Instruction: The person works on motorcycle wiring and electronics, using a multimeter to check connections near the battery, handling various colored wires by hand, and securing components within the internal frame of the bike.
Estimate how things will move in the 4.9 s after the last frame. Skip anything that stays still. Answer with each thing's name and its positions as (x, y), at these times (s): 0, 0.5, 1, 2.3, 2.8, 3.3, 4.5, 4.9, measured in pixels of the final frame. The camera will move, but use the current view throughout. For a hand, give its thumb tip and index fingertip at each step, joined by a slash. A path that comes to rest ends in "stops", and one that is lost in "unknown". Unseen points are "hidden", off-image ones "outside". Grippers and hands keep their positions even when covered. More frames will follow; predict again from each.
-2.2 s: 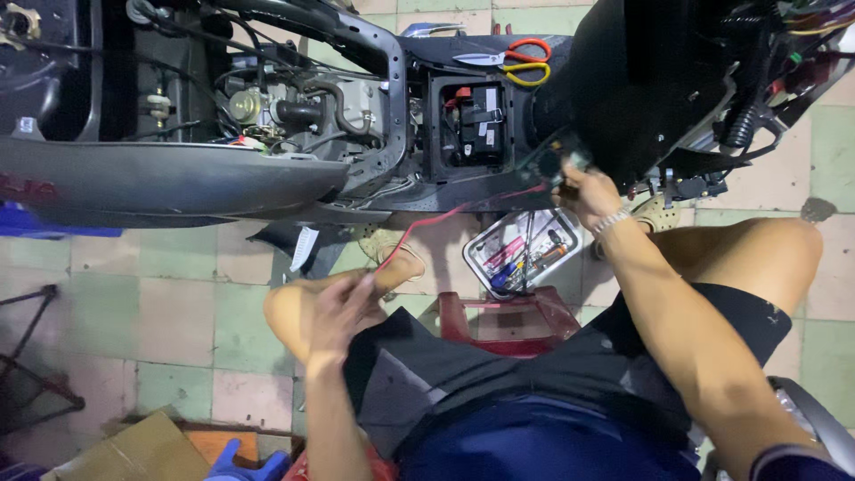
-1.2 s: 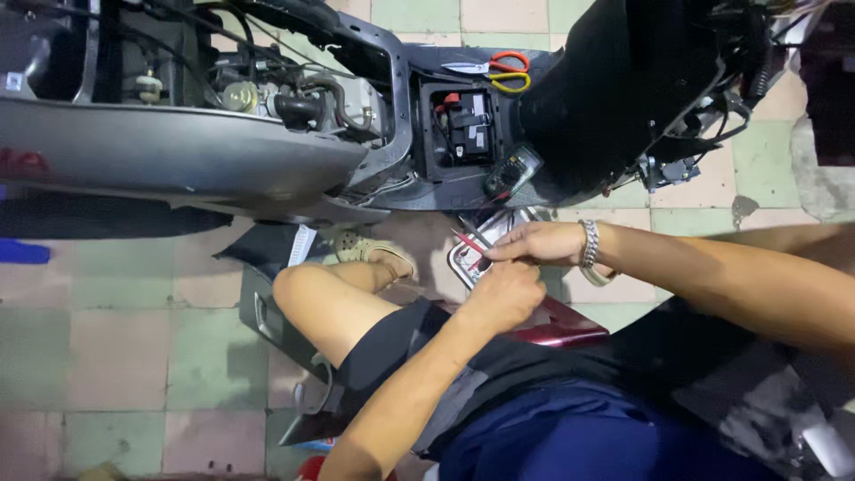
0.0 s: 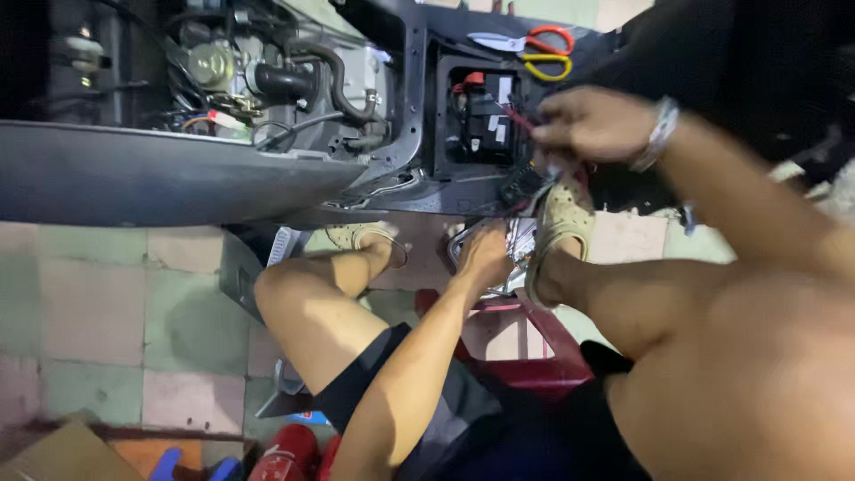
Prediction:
red test probe with lead: (522, 120) (524, 139) (516, 136) (508, 157) (509, 174) (502, 183) stops
black test probe with lead: (529, 111) (536, 145) (527, 140) (516, 158) (517, 175) (513, 185) (520, 185) (514, 181)
left hand: (506, 248)/(508, 233) (496, 238)/(487, 210) (478, 207)/(472, 198) (481, 171)/(476, 168) (484, 172)/(474, 166) (482, 179)/(471, 171) (482, 175)/(482, 172) (477, 164)/(480, 168)
right hand: (536, 135)/(540, 146) (530, 154)/(523, 155) (524, 147)/(516, 149) (517, 170)/(509, 172) (517, 186)/(510, 190) (511, 194)/(507, 200) (516, 198)/(509, 198) (509, 193)/(506, 199)

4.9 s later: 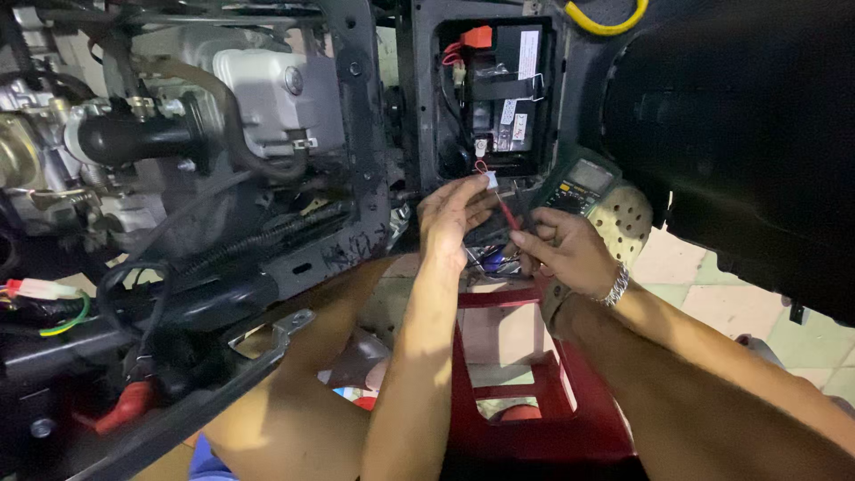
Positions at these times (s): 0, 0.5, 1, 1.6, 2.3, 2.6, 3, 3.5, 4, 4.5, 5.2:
red test probe with lead: (508, 214) (505, 211) (503, 210) (497, 215) (470, 202) (456, 200) (439, 197) (416, 193) stops
black test probe with lead: (526, 214) (524, 211) (519, 210) (555, 215) (522, 200) (244, 234) (111, 246) (138, 255) (140, 263) (134, 262) (155, 236)
small white connector with red wires: (490, 179) (491, 179) (488, 181) (486, 178) (433, 166) stops
white and red connector with multicolored wires: (43, 289) (43, 289) (43, 289) (43, 289) (43, 289) (65, 261) (84, 237) (86, 250) (84, 250) (85, 250) (88, 234)
left hand: (479, 181)/(483, 179) (480, 184)/(486, 181) (483, 184)/(489, 183) (479, 183)/(482, 179) (476, 227)/(453, 200) (49, 363)/(60, 324) (49, 275)/(91, 221) (74, 260)/(93, 238) (80, 260)/(89, 240) (74, 261)/(94, 239) (76, 248)/(84, 229)
right hand: (516, 236)/(513, 235) (514, 234)/(508, 232) (512, 230)/(504, 232) (541, 226)/(534, 219) (531, 237)/(515, 215) (285, 266)/(299, 258) (140, 254)/(162, 233) (173, 270)/(182, 248) (174, 277)/(184, 254) (171, 274)/(179, 258) (171, 253)/(176, 241)

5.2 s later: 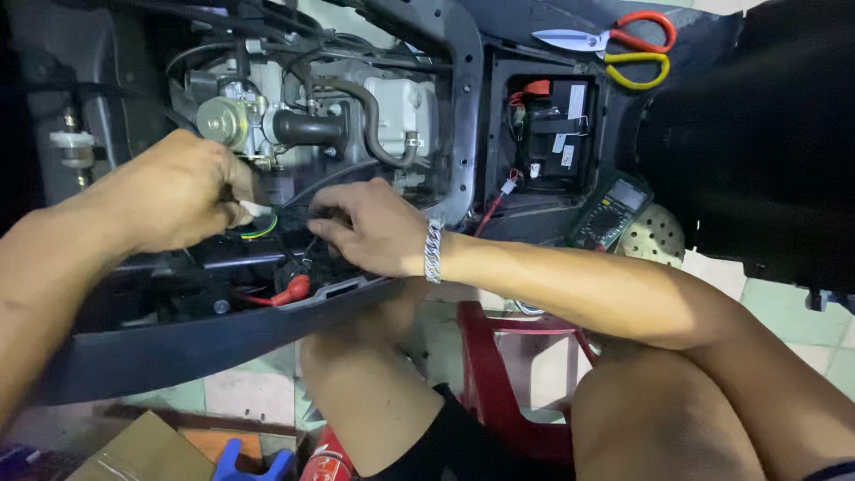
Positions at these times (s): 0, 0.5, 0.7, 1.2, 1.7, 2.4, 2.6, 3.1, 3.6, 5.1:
red test probe with lead: (490, 211) (490, 211) (490, 211) (490, 211) (490, 211) (490, 211) (490, 211) (490, 211) (480, 215) (507, 233)
black test probe with lead: (305, 214) (313, 209) (308, 211) (311, 209) (309, 209) (307, 207) (306, 207) (347, 198) (563, 238) (532, 210)
small white connector with red wires: (508, 187) (508, 187) (508, 187) (508, 187) (508, 187) (508, 187) (508, 187) (508, 187) (508, 187) (514, 205)
white and red connector with multicolored wires: (254, 208) (263, 203) (253, 204) (256, 203) (259, 198) (259, 201) (259, 200) (249, 195) (228, 205) (228, 205)
left hand: (244, 218)/(250, 205) (250, 210)/(262, 198) (242, 209)/(260, 194) (241, 210)/(256, 199) (245, 205)/(259, 189) (237, 202)/(263, 189) (240, 203)/(264, 193) (238, 203)/(252, 187) (507, 257)/(500, 248) (517, 238)/(502, 236)
right hand: (314, 227)/(315, 220) (324, 223)/(325, 220) (322, 227)/(324, 224) (324, 226)/(325, 222) (322, 222)/(326, 216) (321, 222)/(323, 213) (319, 222)/(322, 210) (351, 210)/(348, 198) (569, 209)/(563, 243) (510, 216)/(505, 220)

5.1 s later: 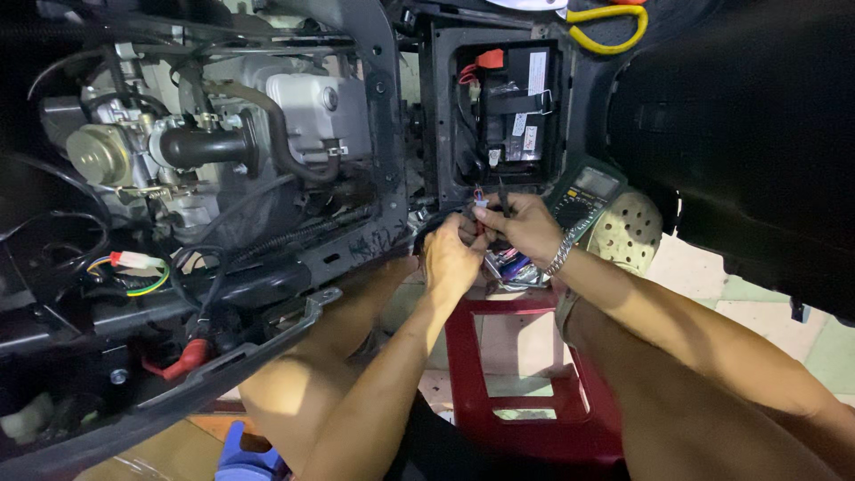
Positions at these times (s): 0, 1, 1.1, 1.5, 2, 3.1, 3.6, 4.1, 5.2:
red test probe with lead: (480, 228) (479, 227) (480, 229) hidden hidden hidden hidden hidden (526, 227)
black test probe with lead: (504, 202) (503, 202) (505, 199) (503, 200) (503, 200) (504, 201) (508, 205) (511, 191) (544, 238)
small white connector with red wires: (480, 203) (463, 212) (465, 212) (466, 214) (466, 213) (468, 217) (470, 221) (474, 205) (454, 163)
left hand: (489, 235)/(474, 233) (483, 240)/(472, 234) (487, 238)/(476, 235) (488, 237)/(474, 235) (485, 238)/(474, 236) (485, 248)/(480, 239) (489, 251)/(486, 239) (495, 258)/(485, 238) (529, 231)/(526, 214)
right hand: (479, 212)/(476, 214) (479, 215)/(476, 215) (478, 213)/(475, 214) (478, 213)/(475, 215) (478, 213)/(476, 215) (481, 214)/(479, 219) (483, 219)/(482, 223) (489, 204)/(489, 209) (551, 231)/(540, 242)

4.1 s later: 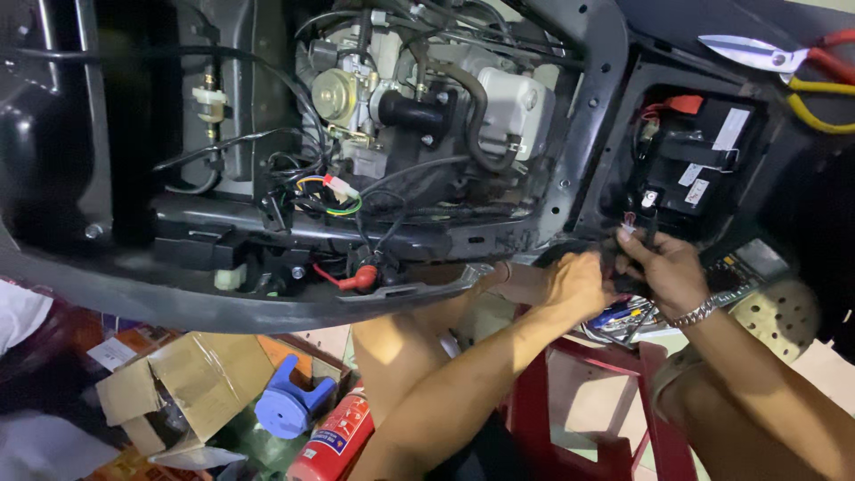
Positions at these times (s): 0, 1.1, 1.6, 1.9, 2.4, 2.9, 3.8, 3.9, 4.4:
dark green digital multimeter: (737, 271) (737, 271) (737, 271) (737, 271) (725, 262) (697, 287) (735, 333) (737, 307) (753, 372)
red test probe with lead: hidden (660, 271) (661, 280) (658, 276) hidden hidden hidden (709, 284) (717, 277)
black test probe with lead: (652, 231) (671, 290) (677, 298) hidden hidden hidden hidden hidden hidden
small white connector with red wires: (628, 228) (621, 184) stops
left hand: (611, 291)/(605, 269) (674, 273)/(670, 257) (677, 278)/(652, 281) (687, 284)/(673, 264) (585, 317)/(593, 303) (603, 341)/(595, 313) (666, 292)/(657, 298) (687, 306)/(702, 316) (655, 335)/(644, 331)
right hand: (623, 237)/(619, 242) (683, 285)/(664, 292) (660, 310)/(660, 296) (663, 310)/(651, 293) (704, 278)/(773, 229) (697, 285)/(735, 252) (691, 291)/(697, 287) (735, 250)/(731, 255) (701, 321)/(668, 318)

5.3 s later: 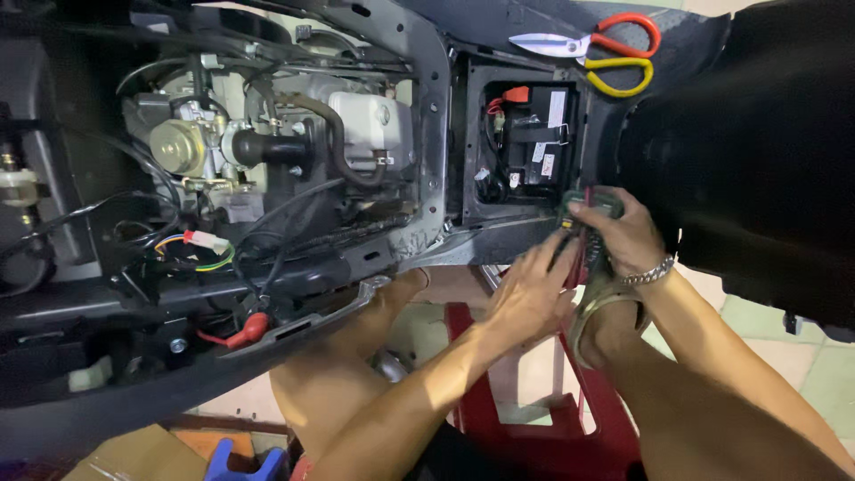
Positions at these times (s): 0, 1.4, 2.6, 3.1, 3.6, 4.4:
white and red connector with multicolored wires: (207, 240) (207, 240) (207, 240) (207, 240) (213, 216) (221, 188)
left hand: (571, 299)/(574, 238) (525, 335)/(535, 296) outside outside outside outside

